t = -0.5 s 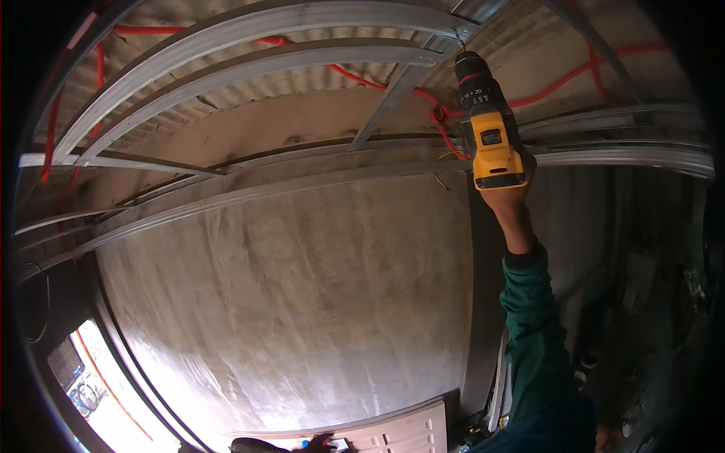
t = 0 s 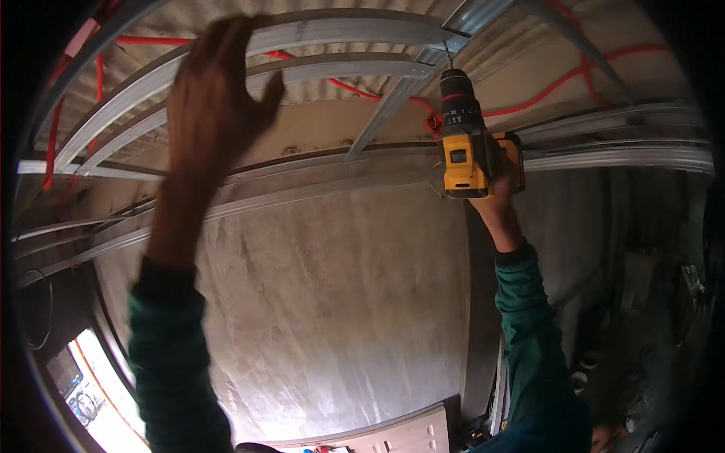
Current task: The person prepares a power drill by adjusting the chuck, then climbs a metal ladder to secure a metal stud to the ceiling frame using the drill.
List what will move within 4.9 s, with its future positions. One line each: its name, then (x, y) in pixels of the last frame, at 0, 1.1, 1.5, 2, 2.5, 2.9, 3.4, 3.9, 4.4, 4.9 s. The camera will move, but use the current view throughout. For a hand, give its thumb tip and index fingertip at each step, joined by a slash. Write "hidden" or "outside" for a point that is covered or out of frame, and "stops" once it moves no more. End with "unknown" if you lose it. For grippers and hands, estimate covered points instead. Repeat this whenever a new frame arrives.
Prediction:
yellow and black cordless drill: (466, 140) (478, 138) (479, 138) (487, 137) (480, 136) (477, 135) (485, 135) (514, 128) (482, 136) (490, 136)
left hand: (272, 64)/(263, 21) (240, 68)/(219, 52) (246, 65)/(227, 51) (246, 68)/(230, 51) (256, 60)/(238, 44) (259, 54)/(240, 37) (267, 60)/(245, 40) stops
right hand: (451, 160)/(468, 136) (468, 162)/(478, 146) (467, 159)/(475, 143) (477, 156)/(482, 145) (464, 161)/(482, 133) (470, 153)/(490, 140) (472, 152)/(488, 132) (494, 153)/(500, 140) (475, 154)/(494, 134) (478, 154)/(493, 136)

